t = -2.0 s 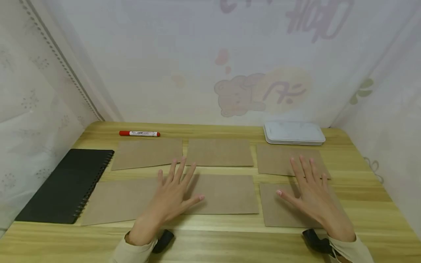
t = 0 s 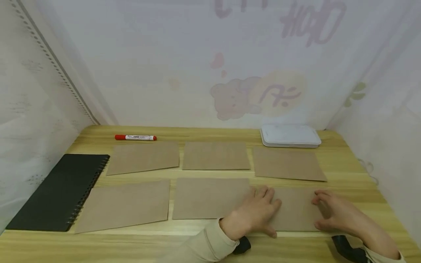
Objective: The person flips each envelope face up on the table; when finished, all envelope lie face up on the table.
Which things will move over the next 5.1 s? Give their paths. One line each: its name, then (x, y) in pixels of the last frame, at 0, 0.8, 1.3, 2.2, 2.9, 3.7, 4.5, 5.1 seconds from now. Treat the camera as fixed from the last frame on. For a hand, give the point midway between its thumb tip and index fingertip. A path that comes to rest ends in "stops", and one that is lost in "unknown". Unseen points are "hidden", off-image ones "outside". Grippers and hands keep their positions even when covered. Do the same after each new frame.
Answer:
brown paper envelope: (299, 209) (299, 205) (300, 200) (304, 193) (304, 184) (301, 181) (305, 179) (307, 185)
left hand: (275, 222) (277, 216) (278, 208) (267, 191) (268, 182) (270, 182) (268, 171) (270, 178)
right hand: (311, 217) (315, 219) (317, 216) (338, 194) (339, 180) (328, 174) (335, 171) (335, 177)

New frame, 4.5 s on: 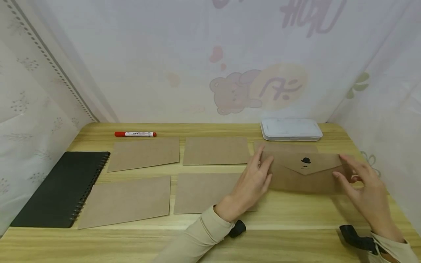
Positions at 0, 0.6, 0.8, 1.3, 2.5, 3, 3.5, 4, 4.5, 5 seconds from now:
brown paper envelope: (306, 173) (307, 179) (306, 180) (303, 188) (301, 189) (300, 189) (298, 190) (299, 191) (300, 196) (299, 195)
left hand: (268, 167) (271, 173) (272, 175) (273, 178) (269, 185) (267, 183) (265, 184) (269, 185) stops
right hand: (336, 165) (336, 171) (333, 173) (326, 180) (326, 183) (325, 186) (323, 185) (325, 184) (325, 188) (322, 187)

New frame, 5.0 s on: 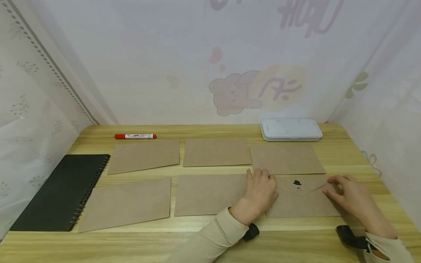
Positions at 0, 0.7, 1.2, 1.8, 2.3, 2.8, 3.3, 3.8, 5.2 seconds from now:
brown paper envelope: (286, 159) (286, 159) (286, 159) (288, 158) (287, 156) (289, 154) (289, 151) (290, 151) (293, 148)
left hand: (270, 186) (261, 169) (259, 170) (255, 170) (260, 160) (260, 157) (257, 153) (257, 154) (252, 143)
right hand: (323, 187) (326, 169) (309, 167) (311, 169) (310, 168) (311, 169) (315, 159) (317, 159) (328, 149)

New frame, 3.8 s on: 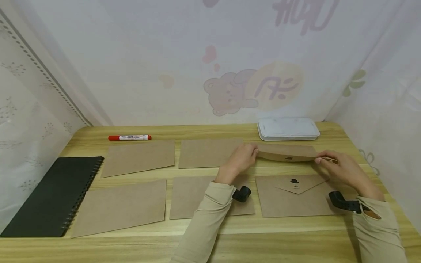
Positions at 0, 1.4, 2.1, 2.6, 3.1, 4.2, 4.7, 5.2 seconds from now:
brown paper envelope: (286, 153) (289, 149) (290, 144) (295, 140) (295, 139) (292, 146) (290, 148) (288, 150)
left hand: (253, 154) (249, 144) (249, 140) (252, 134) (253, 139) (260, 149) (262, 152) (262, 154)
right hand: (314, 159) (325, 148) (323, 141) (333, 135) (335, 134) (319, 145) (315, 155) (315, 157)

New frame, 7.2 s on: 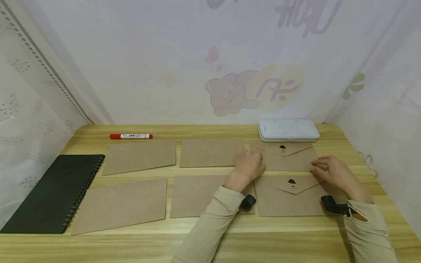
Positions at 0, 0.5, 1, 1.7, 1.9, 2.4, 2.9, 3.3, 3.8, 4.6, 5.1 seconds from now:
brown paper envelope: (212, 194) (212, 194) (212, 194) (212, 194) (212, 194) (212, 194) (212, 195) (212, 193) (212, 188) (211, 185) (211, 183)
left hand: (256, 165) (257, 165) (254, 163) (185, 196) (183, 198) (184, 205) (183, 208) (183, 209) (181, 198) (173, 183) (175, 182)
right hand: (309, 166) (309, 166) (316, 157) (275, 167) (255, 184) (235, 207) (235, 208) (234, 206) (235, 198) (238, 182) (238, 180)

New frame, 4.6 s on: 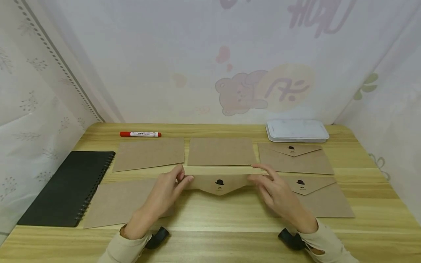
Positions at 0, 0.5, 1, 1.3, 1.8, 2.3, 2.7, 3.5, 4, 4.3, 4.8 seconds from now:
brown paper envelope: (220, 183) (220, 181) (220, 184) (220, 186) (219, 192) (220, 193) stops
left hand: (183, 181) (185, 180) (184, 175) (186, 177) (187, 187) (192, 194) (195, 199) (194, 198) (189, 169) (198, 161) (198, 160)
right hand: (248, 181) (247, 179) (250, 177) (249, 177) (242, 188) (242, 190) (243, 191) (244, 194) (253, 167) (247, 162) (240, 162)

